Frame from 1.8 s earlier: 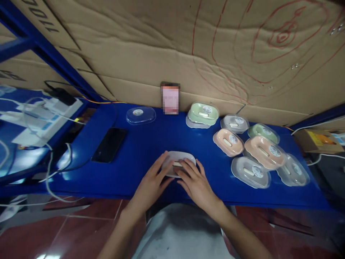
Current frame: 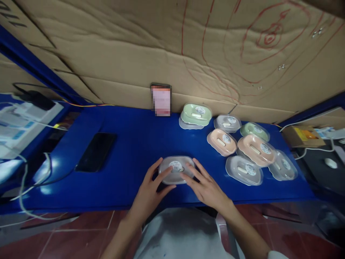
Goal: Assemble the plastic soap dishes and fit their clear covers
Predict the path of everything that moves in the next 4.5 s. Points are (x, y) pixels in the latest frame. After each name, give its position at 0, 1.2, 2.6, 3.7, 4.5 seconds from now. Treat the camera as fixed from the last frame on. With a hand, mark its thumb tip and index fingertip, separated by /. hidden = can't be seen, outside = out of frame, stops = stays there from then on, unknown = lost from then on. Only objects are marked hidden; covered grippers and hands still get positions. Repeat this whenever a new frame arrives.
grey slotted soap tray: (177, 171) (144, 134) (128, 137) stops
cream soap dish base: hidden (145, 137) (156, 138) stops
clear cover with sticker: (177, 168) (142, 128) (142, 116) stops
peach slotted soap tray: (257, 150) (190, 162) (210, 168) stops
cream soap dish base: hidden (189, 163) (183, 176) stops
clear cover with sticker: (259, 147) (190, 156) (202, 146) stops
green slotted soap tray: (196, 114) (196, 114) (200, 118) (216, 118) (216, 118)
cream soap dish base: hidden hidden (202, 119) (206, 136) (213, 138)
clear cover with sticker: (198, 112) (198, 112) (220, 109) hidden hidden
grey slotted soap tray: (190, 124) (190, 124) (190, 124) (193, 122) (200, 127)
clear cover with sticker: (224, 140) (224, 140) (224, 140) hidden (230, 134)
left hand: (171, 182)/(172, 167) (138, 130)/(129, 124) (186, 130)/(193, 124) (194, 133)/(196, 130) (189, 146)/(198, 144)
right hand: (194, 182)/(180, 173) (188, 164)/(188, 146) (216, 113)/(211, 108) (204, 131)/(203, 131) (238, 139)/(232, 135)

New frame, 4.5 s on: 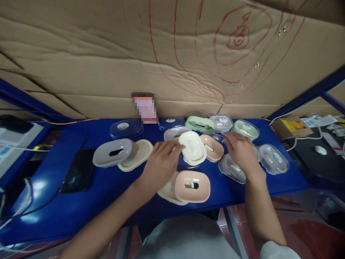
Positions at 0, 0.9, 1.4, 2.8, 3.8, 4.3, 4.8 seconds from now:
cream soap dish base: (172, 191) (173, 189) (164, 183) (152, 181) stops
cream soap dish base: (192, 147) (192, 173) (192, 173) (192, 173) (192, 173) (192, 173) (192, 184)
peach slotted soap tray: (212, 147) (209, 145) (201, 139) stops
clear cover with sticker: (217, 137) (212, 132) (209, 130) stops
grey slotted soap tray: (233, 168) (233, 168) (233, 168) (220, 171) (234, 194) (171, 137) (153, 135)
clear cover with sticker: (234, 167) (234, 167) (234, 167) (231, 165) (224, 154) (224, 154) (184, 155)
cream soap dish base: hidden hidden hidden (221, 188) (216, 175) stops
grey slotted soap tray: (246, 152) (246, 152) (246, 152) (246, 152) (237, 143) (240, 147) (235, 145)
clear cover with sticker: (248, 150) (248, 150) (248, 150) (248, 150) (239, 141) (242, 144) (237, 144)
left hand: (176, 155)/(186, 151) (189, 205)/(193, 192) (186, 192)/(187, 180) (208, 192)/(217, 184) (233, 207)/(239, 203) (180, 151)/(183, 138) (188, 183)/(192, 172)
right hand: (226, 141)/(221, 136) (211, 158)/(203, 147) (226, 151)/(221, 141) (227, 184)/(217, 171) (233, 152)/(240, 140) (225, 168)/(222, 162) (230, 144)/(234, 131)

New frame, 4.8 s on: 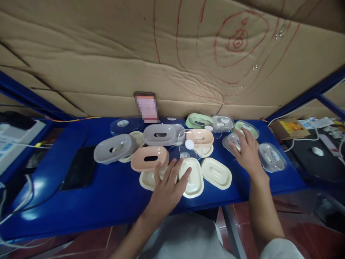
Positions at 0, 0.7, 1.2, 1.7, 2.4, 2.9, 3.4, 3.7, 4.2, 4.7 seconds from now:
grey slotted soap tray: (234, 144) (225, 148) (184, 130) stops
grey slotted soap tray: (223, 124) (223, 124) (223, 124) (223, 126) (222, 126) (208, 115) (177, 116) stops
clear cover with sticker: (224, 121) (224, 121) (224, 121) (225, 123) (223, 122) (221, 120) (219, 115) stops
green slotted soap tray: (247, 129) (247, 129) (247, 129) (247, 129) (247, 129) (247, 129) (241, 128) (236, 133) (233, 132) (189, 120)
clear cover with sticker: (248, 127) (248, 127) (248, 127) (248, 127) (248, 127) (248, 127) (242, 126) (240, 127) (237, 121) (248, 126)
cream soap dish base: hidden hidden hidden hidden hidden hidden hidden hidden (232, 135) (229, 126)
left hand: (187, 179)/(191, 169) (197, 176)/(198, 169) (195, 176)/(197, 170) (192, 173)/(195, 169) (192, 176)/(196, 174) (192, 175)/(194, 172) (193, 175)/(195, 172) (192, 173)/(194, 171) (192, 175)/(194, 172) (189, 172)/(194, 168)
right hand: (228, 142)/(232, 130) (224, 157)/(224, 151) (215, 137)/(210, 126) (229, 123)/(226, 121) (218, 133)/(215, 126) (212, 123)/(209, 117) (242, 132)/(248, 125) (242, 130)/(242, 124) (242, 128)/(240, 125) (241, 127)/(243, 117)

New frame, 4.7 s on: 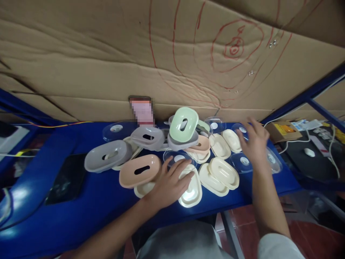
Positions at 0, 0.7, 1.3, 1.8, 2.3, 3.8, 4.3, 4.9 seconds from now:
peach slotted soap tray: (140, 170) (140, 170) (140, 170) (140, 170) (140, 170) (140, 170) (163, 193) (168, 200)
cream soap dish base: (148, 187) (148, 187) (148, 187) (148, 187) (148, 187) (158, 191) (162, 195) (167, 202)
cream soap dish base: (190, 187) (191, 186) (189, 186) (189, 187) (181, 175) (197, 183) stops
clear cover with sticker: (180, 159) (180, 159) (180, 159) (180, 159) (180, 159) (180, 159) (180, 159) (166, 167)
clear cover with sticker: (243, 162) (236, 167) (237, 173) (237, 173) (235, 176) (245, 165) stops
grey slotted soap tray: (273, 161) (273, 161) (257, 157) (248, 135) (217, 126) stops
clear cover with sticker: (273, 159) (240, 148) (235, 146) stops
cream soap dish base: hidden hidden hidden (246, 162) (250, 164) (258, 159) stops
left hand: (187, 179)/(192, 175) (188, 175)/(192, 169) (186, 179)/(193, 176) (196, 190)/(197, 182) (197, 193)/(202, 188) (138, 198)/(135, 185) (155, 211)/(161, 201) (169, 215)/(171, 202)
right hand: (238, 131)/(240, 121) (227, 147)/(232, 136) (252, 163)/(254, 155) (250, 140)/(249, 139) (238, 174)/(237, 161) (179, 219)/(171, 204) (172, 213)/(165, 204) (184, 173)/(179, 166)

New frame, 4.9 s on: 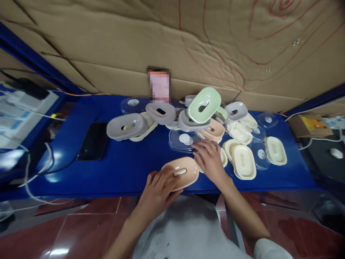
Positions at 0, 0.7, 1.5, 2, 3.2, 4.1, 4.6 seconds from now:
peach slotted soap tray: (180, 173) (173, 167) (181, 165) (182, 165) (152, 159) (129, 160) (124, 158)
grey slotted soap tray: (161, 112) (161, 112) (161, 112) (161, 112) (164, 111) (173, 175) (173, 167)
clear cover with sticker: (184, 138) (172, 163) (181, 163) (181, 160) (149, 158) (126, 159) (121, 155)
left hand: (179, 186)/(182, 175) (169, 178)/(173, 170) (176, 177)/(175, 158) (176, 179)/(173, 157) (165, 126)/(171, 118) (138, 171)/(134, 163) (131, 129)/(131, 124)
right hand: (196, 152)/(192, 145) (181, 173)/(173, 159) (188, 177)/(184, 162) (189, 176)/(188, 160) (192, 173)/(186, 164) (194, 186)/(182, 182) (189, 182)/(180, 172)

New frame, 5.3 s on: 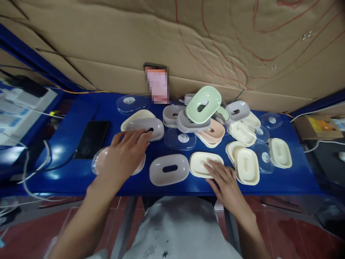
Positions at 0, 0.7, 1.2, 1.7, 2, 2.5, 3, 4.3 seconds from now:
grey slotted soap tray: (146, 130) (145, 131) (145, 131) (163, 140) (180, 156) (158, 139) (159, 137) (176, 178)
clear cover with sticker: (181, 139) (181, 139) (181, 139) (181, 139) (181, 139) (181, 139) (183, 139) (191, 149)
cream soap dish base: (206, 165) (188, 165) (185, 165) (183, 164) (182, 163) (181, 162) (176, 177) (157, 153)
grey slotted soap tray: (169, 169) (187, 162) (184, 165) (183, 167) (183, 167) (181, 163) (175, 178) (157, 153)
left hand: (147, 144)/(152, 136) (184, 176)/(191, 171) (158, 162)/(170, 152) (158, 158)/(163, 151) (180, 174)/(187, 164) (153, 159)/(161, 148) (176, 190)/(177, 175) (166, 198)/(171, 193)
right hand: (209, 179)/(204, 164) (196, 176)/(193, 162) (196, 179)/(189, 167) (192, 180)/(201, 160) (209, 169)/(204, 164) (194, 178)/(189, 165) (186, 161)/(181, 144) (197, 167)/(194, 151)

